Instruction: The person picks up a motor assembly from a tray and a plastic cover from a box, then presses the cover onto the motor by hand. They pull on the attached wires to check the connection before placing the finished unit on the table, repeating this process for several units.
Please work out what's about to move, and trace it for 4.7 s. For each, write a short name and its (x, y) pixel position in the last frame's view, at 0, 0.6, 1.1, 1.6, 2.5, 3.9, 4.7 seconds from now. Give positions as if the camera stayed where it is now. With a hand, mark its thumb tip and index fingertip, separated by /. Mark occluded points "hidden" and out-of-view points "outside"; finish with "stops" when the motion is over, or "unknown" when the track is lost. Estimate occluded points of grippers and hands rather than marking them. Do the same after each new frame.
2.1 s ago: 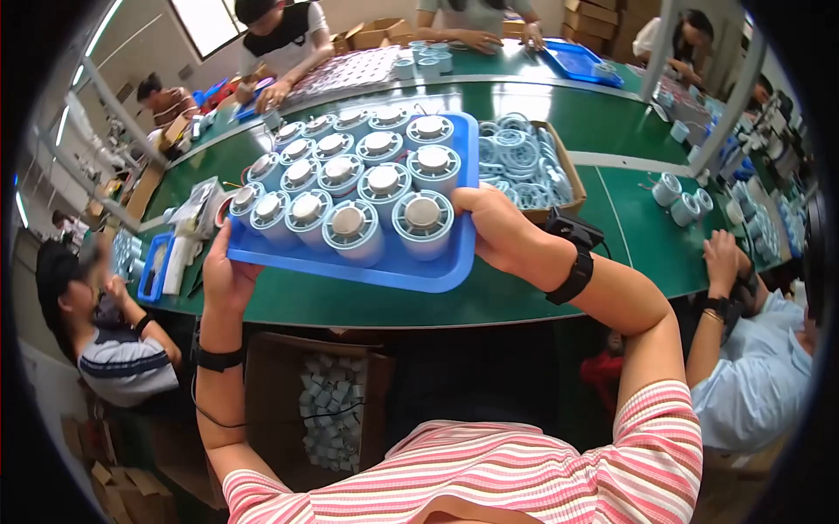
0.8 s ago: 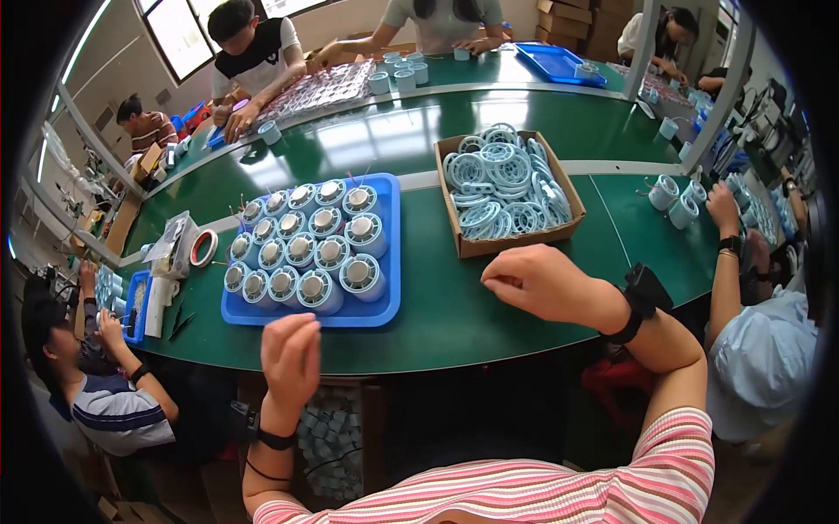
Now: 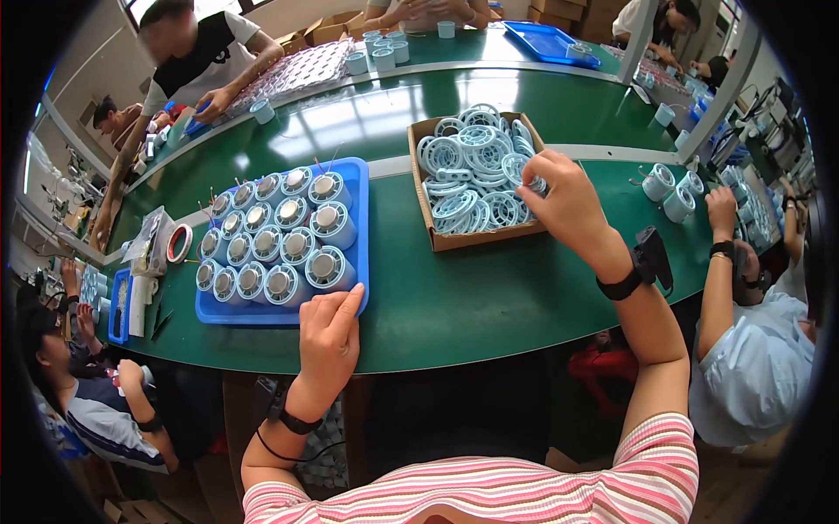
cardboard box of covers: (477, 177) (477, 178) (457, 172) stops
light blue motor assembly: (329, 269) (329, 269) (329, 269) (329, 269) (338, 261) (463, 327) (487, 318)
round plastic grille cover: (527, 177) (523, 239) (518, 294) (521, 296) (524, 296) (527, 309) (491, 321)
left hand: (350, 314)/(361, 287) (441, 248)/(430, 235) (414, 242)/(405, 228) (375, 310)/(391, 289) (328, 284)/(328, 244) (470, 362)/(471, 303) (492, 344)/(491, 291)
right hand: (522, 188)/(532, 180) (532, 215)/(523, 208) (518, 318)/(512, 291) (520, 321)/(513, 294) (522, 317)/(514, 293) (531, 336)/(526, 282) (491, 346)/(485, 285)

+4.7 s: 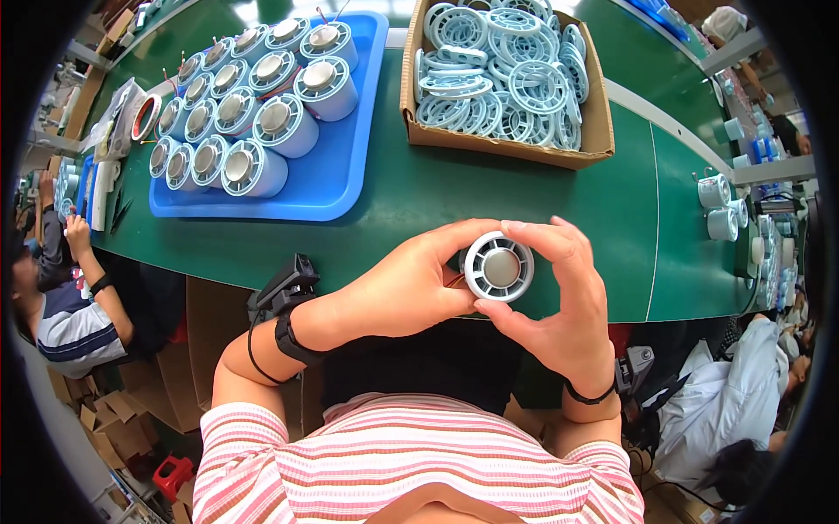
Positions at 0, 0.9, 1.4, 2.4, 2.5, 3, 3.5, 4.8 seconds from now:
light blue motor assembly: (498, 267) (611, 228) (677, 202) stops
light blue motor assembly: (252, 170) (252, 170) (240, 169) (430, 221) (439, 225) (467, 228) (491, 239) (492, 244)
round plastic grille cover: (499, 267) (624, 227) (689, 202) stops
round plastic grille cover: (537, 86) (537, 86) (537, 86) (528, 231) (528, 232) (528, 243) (492, 239) (492, 244)
left hand: (493, 299)/(509, 229) (306, 181)/(292, 138) (259, 195)/(236, 129) (414, 276)/(439, 185) (417, 270)/(453, 182) (461, 271)/(483, 202) (476, 268)/(499, 200) (480, 247)/(497, 216)
right hand: (491, 299)/(512, 229) (602, 243)/(626, 201) (572, 118)/(564, 97) (530, 259)/(526, 223) (525, 262)/(524, 224) (517, 276)/(523, 233) (479, 270)/(504, 200) (468, 284)/(494, 206)

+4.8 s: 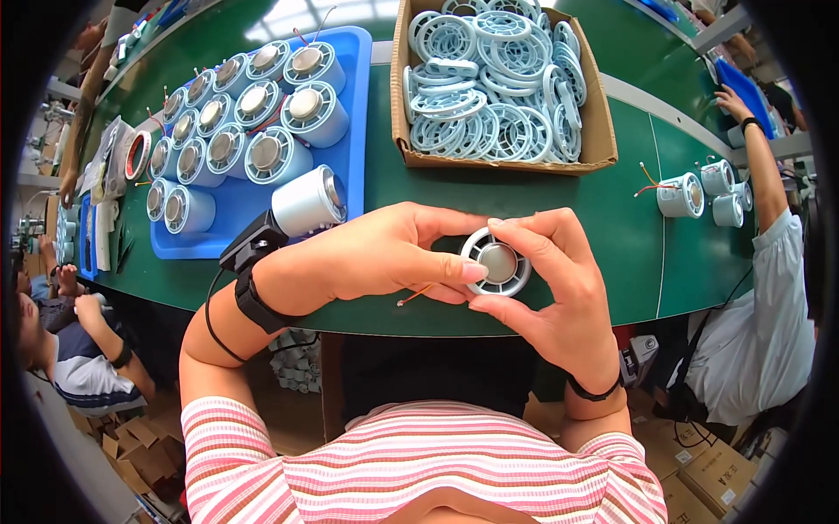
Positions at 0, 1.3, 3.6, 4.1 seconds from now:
left hand: (484, 270)/(499, 230) (378, 269)/(403, 248) (385, 262)/(403, 251) (380, 261)/(393, 251)
right hand: (475, 303)/(494, 225) (487, 270)/(476, 234) (483, 269)/(472, 235) (467, 277)/(458, 242)

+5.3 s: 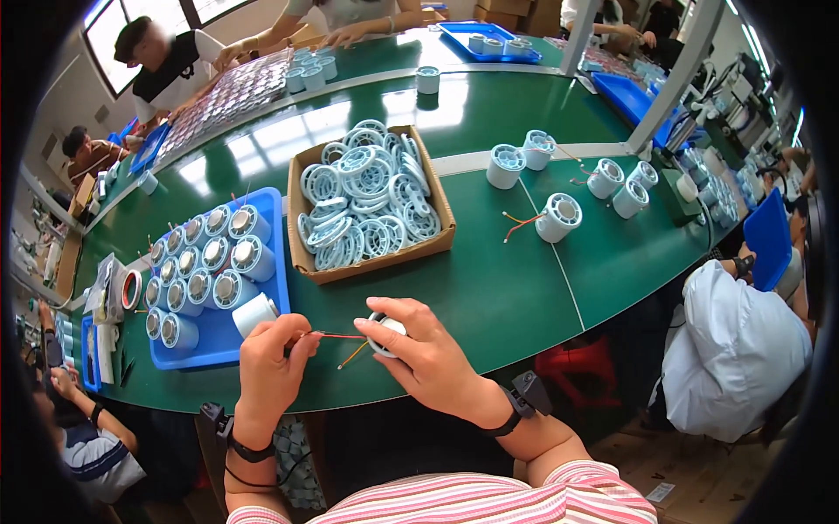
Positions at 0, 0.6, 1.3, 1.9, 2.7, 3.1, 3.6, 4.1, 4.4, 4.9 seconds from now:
light blue motor assembly: (387, 334) (459, 274) (579, 215) stops
light blue motor assembly: (256, 316) (256, 316) (256, 316) (253, 325) (358, 336) (357, 337) (359, 339) (355, 338) (355, 348) (389, 356)
round plastic grille cover: (387, 331) (460, 271) (586, 208) (593, 205) stops
round plastic grille cover: hidden hidden hidden hidden hidden (400, 194) (420, 308) (430, 324) (431, 326) (388, 356)
left hand: (315, 336)/(308, 334) (305, 342)/(292, 324) (254, 320)/(250, 317) (274, 331)/(259, 299) (384, 354)/(377, 313) (390, 360)/(377, 318) (393, 365)/(379, 319) (387, 358)/(350, 302) (384, 376)/(366, 317) (411, 380)/(409, 324)
right hand: (381, 353)/(360, 322) (450, 296)/(446, 250) (577, 231)/(586, 187) (493, 304)/(488, 285) (417, 196)/(424, 187) (403, 179)/(419, 183) (451, 317)/(435, 306) (444, 346)/(439, 299) (451, 349)/(442, 299) (412, 380)/(387, 315)

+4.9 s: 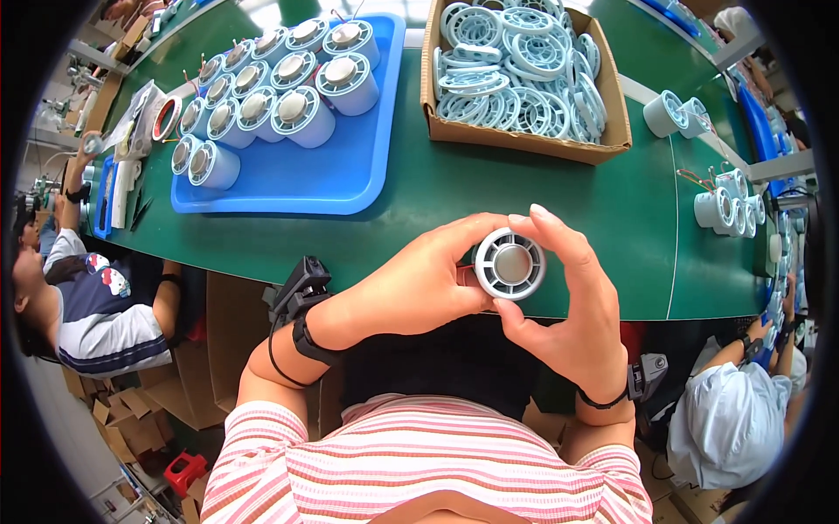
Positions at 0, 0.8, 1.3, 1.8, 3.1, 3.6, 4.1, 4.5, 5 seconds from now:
light blue motor assembly: (509, 265) (508, 273) (507, 270) (506, 262) hidden (692, 220) stops
light blue motor assembly: (303, 117) (303, 117) (303, 117) (303, 117) (356, 172) (448, 244) (480, 258) (506, 264) (506, 263)
round plastic grille cover: (510, 265) (509, 276) (505, 271) (507, 261) hidden (703, 219) stops
round plastic grille cover: hidden hidden hidden hidden (576, 66) (564, 146) (542, 245) (509, 264) (508, 265)
left hand: (506, 297)/(524, 228) (504, 301)/(522, 236) (502, 268)/(515, 232) (499, 257)/(518, 226) (380, 206)/(352, 121) (431, 285)/(454, 206) (481, 294)/(485, 216) (498, 298)/(515, 226) (506, 271)/(515, 227)
right hand: (506, 297)/(528, 213) (507, 303)/(528, 233) (505, 300)/(524, 232) (497, 294)/(513, 237) (564, 70)/(571, 65) (582, 190)/(582, 160) (542, 267)/(557, 220) (504, 301)/(538, 210) (507, 297)/(527, 225)

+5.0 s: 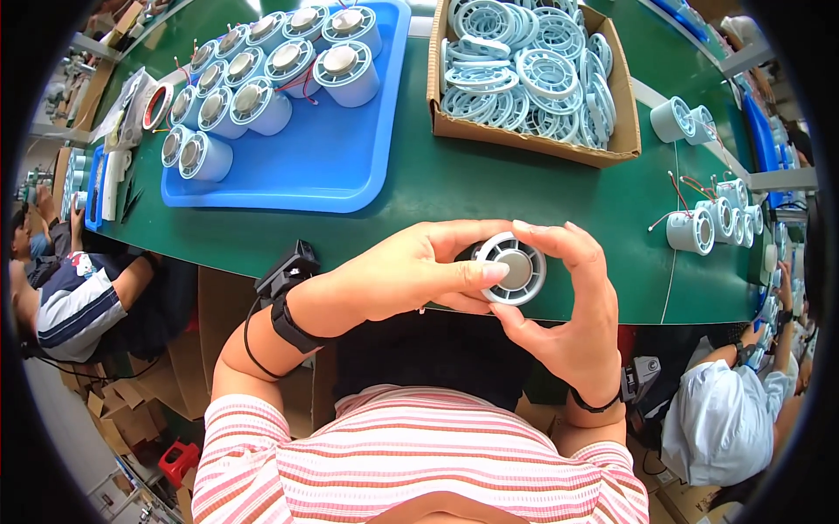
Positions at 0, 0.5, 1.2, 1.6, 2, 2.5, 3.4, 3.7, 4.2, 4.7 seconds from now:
light blue motor assembly: (509, 269) (537, 262) (681, 224) (681, 224) (681, 224) (681, 224) (681, 224) hidden hidden hidden
light blue motor assembly: (346, 73) (346, 73) (340, 99) (455, 261) (459, 271) (505, 282) (520, 282) (649, 219) stops
light blue motor assembly: (351, 29) (351, 29) (351, 29) (351, 29) (351, 29) (351, 29) (351, 29) (359, 35) (428, 118) (463, 256)
round plastic grille cover: (510, 269) (541, 257) (689, 217) (689, 217) (689, 217) (689, 217) (689, 217) hidden hidden hidden
round plastic grille cover: hidden (546, 74) (559, 76) (533, 256) (543, 258) (506, 283) (523, 281) (663, 218) stops
round plastic grille cover: hidden hidden hidden (551, 86) (551, 86) (551, 86) (551, 86) (551, 86) (558, 80) (550, 251)
left hand: (508, 276)/(517, 228) (494, 263)/(502, 209) (362, 146)/(364, 78) (455, 299)/(477, 222) (471, 308)/(482, 230) (496, 318)/(519, 247) (492, 280)/(503, 232) (341, 29)/(367, 5) (442, 166)/(429, 69) (453, 288)/(472, 213)
right hand: (506, 299)/(532, 230) (530, 276)/(539, 229) (555, 95)/(564, 81) (541, 288)/(543, 266) (530, 276)/(560, 230) (503, 317)/(523, 235) (513, 303)/(515, 249) (631, 223)/(650, 185) (566, 90)/(565, 79) (569, 241)/(574, 210)

